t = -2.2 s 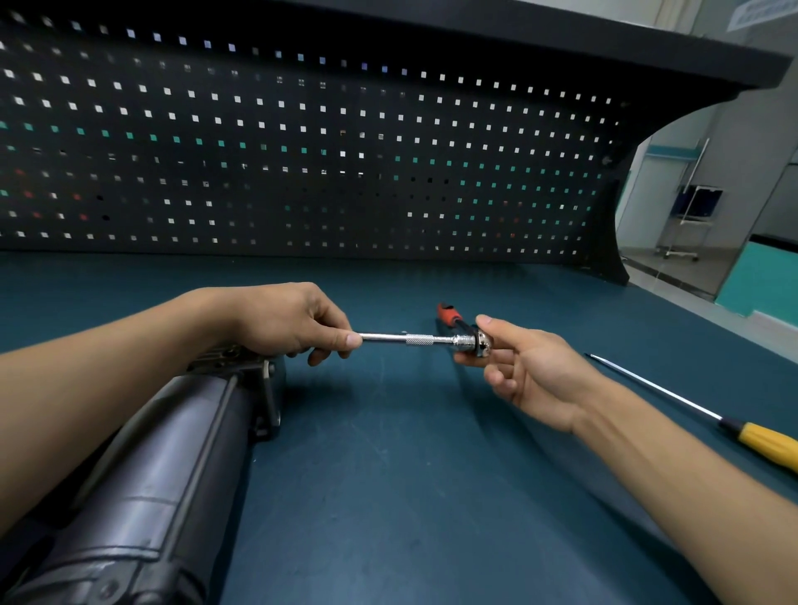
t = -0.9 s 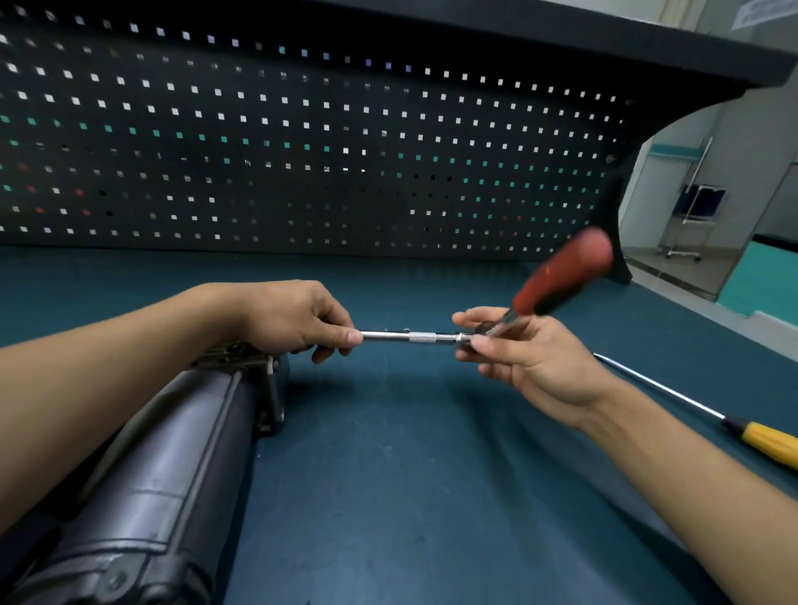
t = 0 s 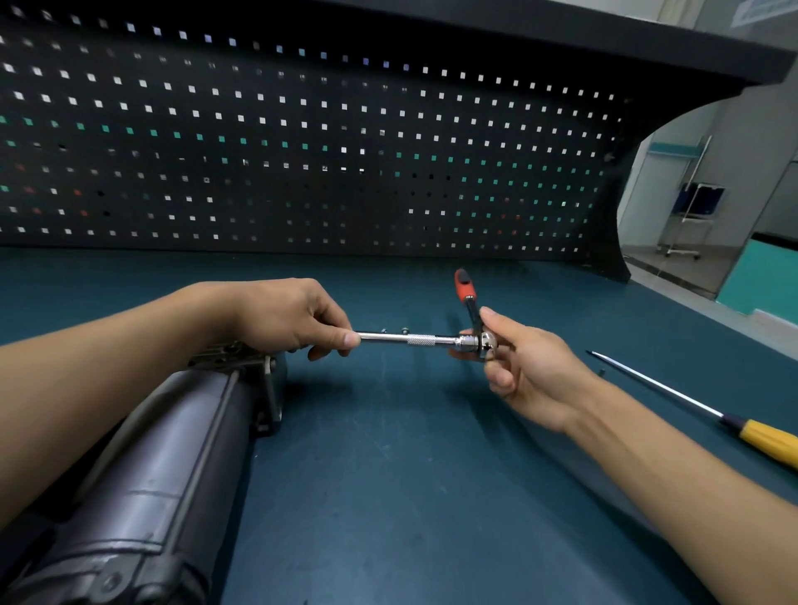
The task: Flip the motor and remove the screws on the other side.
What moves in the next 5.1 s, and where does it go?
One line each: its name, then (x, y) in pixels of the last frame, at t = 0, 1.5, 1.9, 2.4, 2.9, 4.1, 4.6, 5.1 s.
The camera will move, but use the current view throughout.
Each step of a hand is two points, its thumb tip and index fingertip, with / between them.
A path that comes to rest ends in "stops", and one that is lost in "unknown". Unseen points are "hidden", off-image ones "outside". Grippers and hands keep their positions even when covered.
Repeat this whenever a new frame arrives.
red-handled ratchet wrench with extension bar: (469, 343) (455, 345) (467, 349) (470, 356) (474, 358) (493, 366) stops
left hand: (364, 337)/(345, 356) (354, 327)/(337, 352) (352, 329)/(335, 350) (358, 306)/(340, 345) (352, 313)/(347, 340) (323, 318)/(321, 317) (376, 319)/(374, 315) (370, 352)/(374, 342)
right hand: (475, 308)/(464, 333) (462, 334)/(460, 329) (459, 313)/(445, 331) (461, 308)/(458, 341) (472, 298)/(485, 337) (493, 310)/(504, 351) (491, 307)/(501, 345) (486, 309)/(495, 345)

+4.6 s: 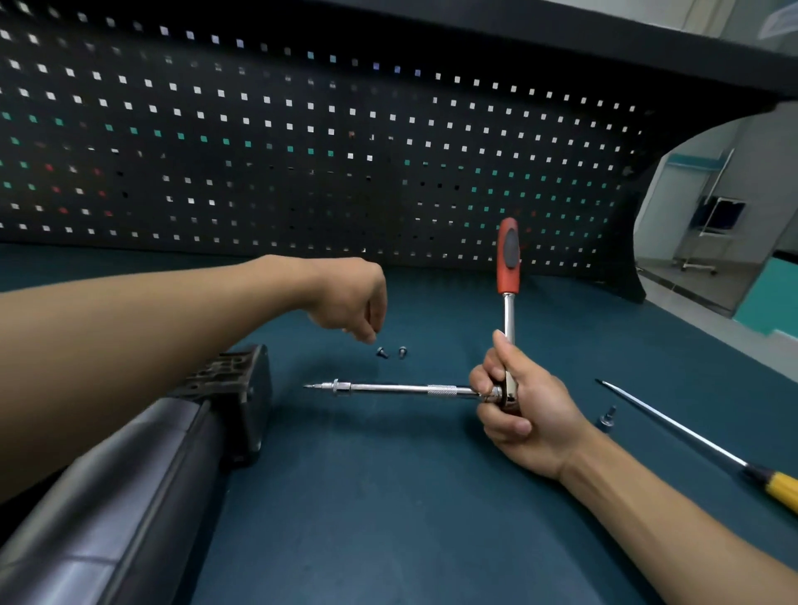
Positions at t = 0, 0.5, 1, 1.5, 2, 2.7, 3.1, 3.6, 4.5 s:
red-handled ratchet wrench with extension bar: (494, 394) (490, 394) (485, 393) (483, 397) (481, 400) (466, 407) (457, 390) (468, 401) (468, 415)
small silver screw: (373, 341) (368, 353) (363, 366) stops
left hand: (371, 338)/(369, 333) (364, 372)/(368, 361) (320, 344)/(313, 358) (330, 355)/(310, 397) (332, 361)/(311, 400) (323, 420)/(316, 414) (338, 396)/(317, 419) (335, 401)/(317, 409) (332, 413)/(319, 414)
right hand: (493, 334)/(502, 377) (487, 336)/(496, 376) (482, 333)/(493, 375) (482, 333)/(493, 379) (478, 335)/(488, 380) (448, 342)/(450, 392) (458, 344)/(457, 383) (463, 324)/(455, 380) (433, 393)/(458, 396)

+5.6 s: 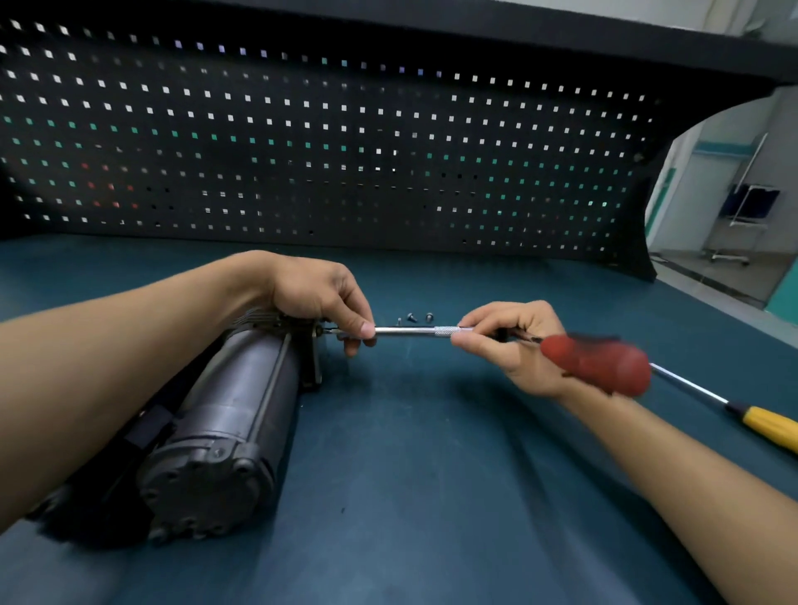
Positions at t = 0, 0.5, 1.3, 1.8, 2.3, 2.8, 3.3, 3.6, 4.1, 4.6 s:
red-handled ratchet wrench with extension bar: (494, 333) (494, 340) (501, 337) (483, 329) (491, 355) (493, 352) (494, 351) (506, 333) (483, 329) (510, 326)
right hand: (451, 336)/(462, 349) (480, 302)/(493, 327) (457, 337)/(501, 357) (462, 344)/(510, 359) (460, 322)/(481, 337) (473, 330)/(502, 344) (467, 308)/(504, 333) (462, 320)/(493, 350) (458, 332)/(505, 344) (463, 327)/(509, 342)

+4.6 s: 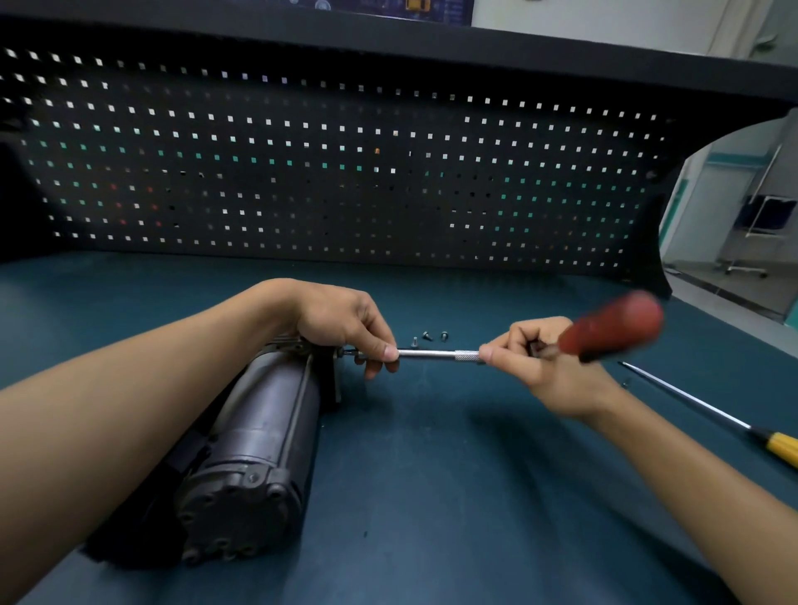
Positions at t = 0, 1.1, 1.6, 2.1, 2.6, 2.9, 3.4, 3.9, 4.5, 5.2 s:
red-handled ratchet wrench with extension bar: (529, 351) (510, 366) (535, 347) (502, 346) (507, 359) (513, 365) (512, 367) (515, 363) (494, 352) (515, 363)
right hand: (480, 350)/(527, 366) (488, 341)/(509, 366) (480, 351)/(530, 360) (479, 377)/(528, 374) (482, 325)/(517, 361) (495, 309)/(519, 349) (493, 329)/(513, 355) (496, 312)/(511, 347) (498, 318)/(493, 355) (496, 304)/(498, 361)

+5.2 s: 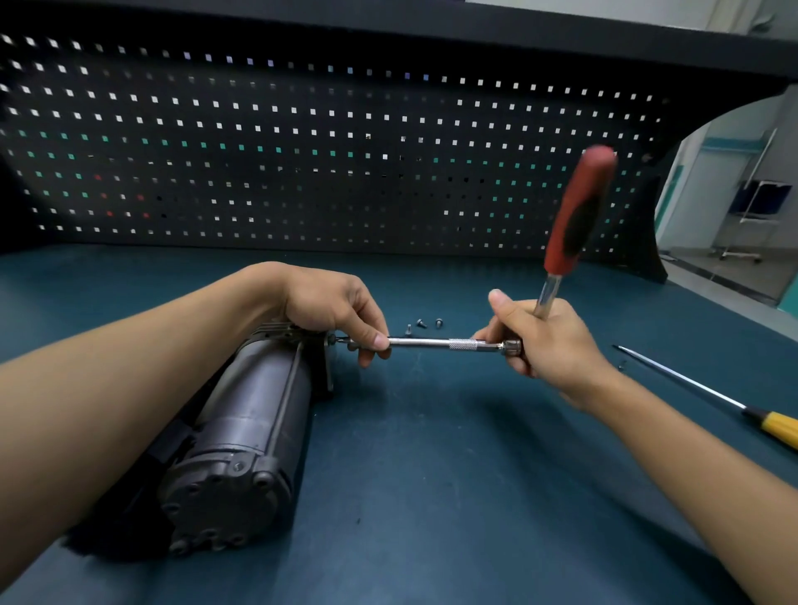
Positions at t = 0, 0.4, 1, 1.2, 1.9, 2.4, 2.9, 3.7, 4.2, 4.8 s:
red-handled ratchet wrench with extension bar: (509, 347) (507, 350) (508, 353) (507, 353) (521, 331) (510, 334) (509, 352) (510, 350) (509, 348) (507, 354)
left hand: (388, 348)/(386, 358) (389, 349)/(385, 357) (387, 349)/(385, 358) (388, 344)/(386, 357) (386, 343)/(382, 357) (389, 343)/(383, 357) (389, 348)/(383, 359) (389, 349)/(383, 358) (389, 350)/(382, 358) (399, 334)/(388, 358)
right hand: (489, 288)/(492, 345) (492, 297)/(495, 334) (488, 317)/(496, 339) (485, 315)/(499, 338) (476, 321)/(477, 331) (470, 330)/(468, 331) (485, 293)/(481, 332) (493, 299)/(482, 332) (496, 304)/(493, 330) (480, 310)/(489, 330)

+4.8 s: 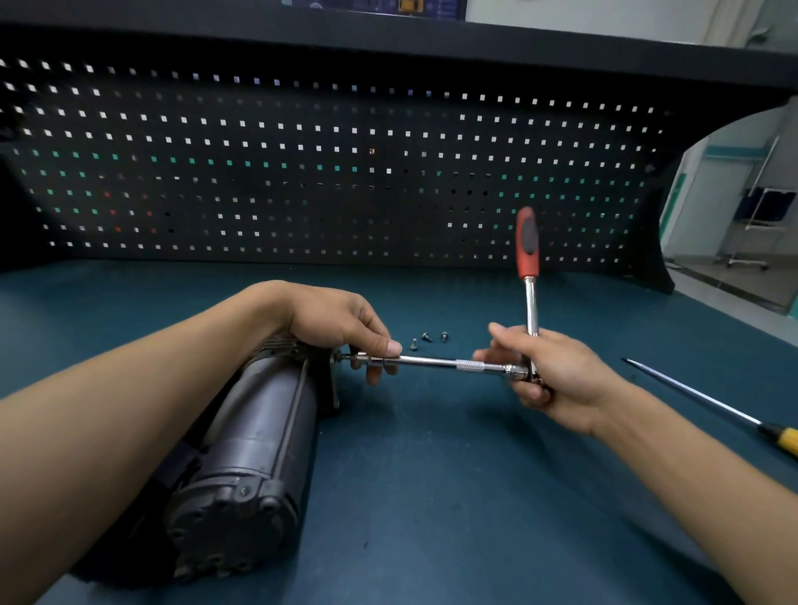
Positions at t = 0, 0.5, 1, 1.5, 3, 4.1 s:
red-handled ratchet wrench with extension bar: (515, 371) (527, 345) (515, 363) (516, 368) (515, 362) (513, 377)
left hand: (405, 351)/(394, 374) (398, 360)/(389, 376) (394, 367)/(388, 377) (395, 373)/(388, 377) (400, 365)/(381, 380) (397, 376)/(380, 381)
right hand: (486, 325)/(495, 345) (485, 342)/(478, 348) (499, 304)/(484, 344) (502, 323)/(497, 350) (503, 302)/(492, 343) (483, 343)/(497, 360)

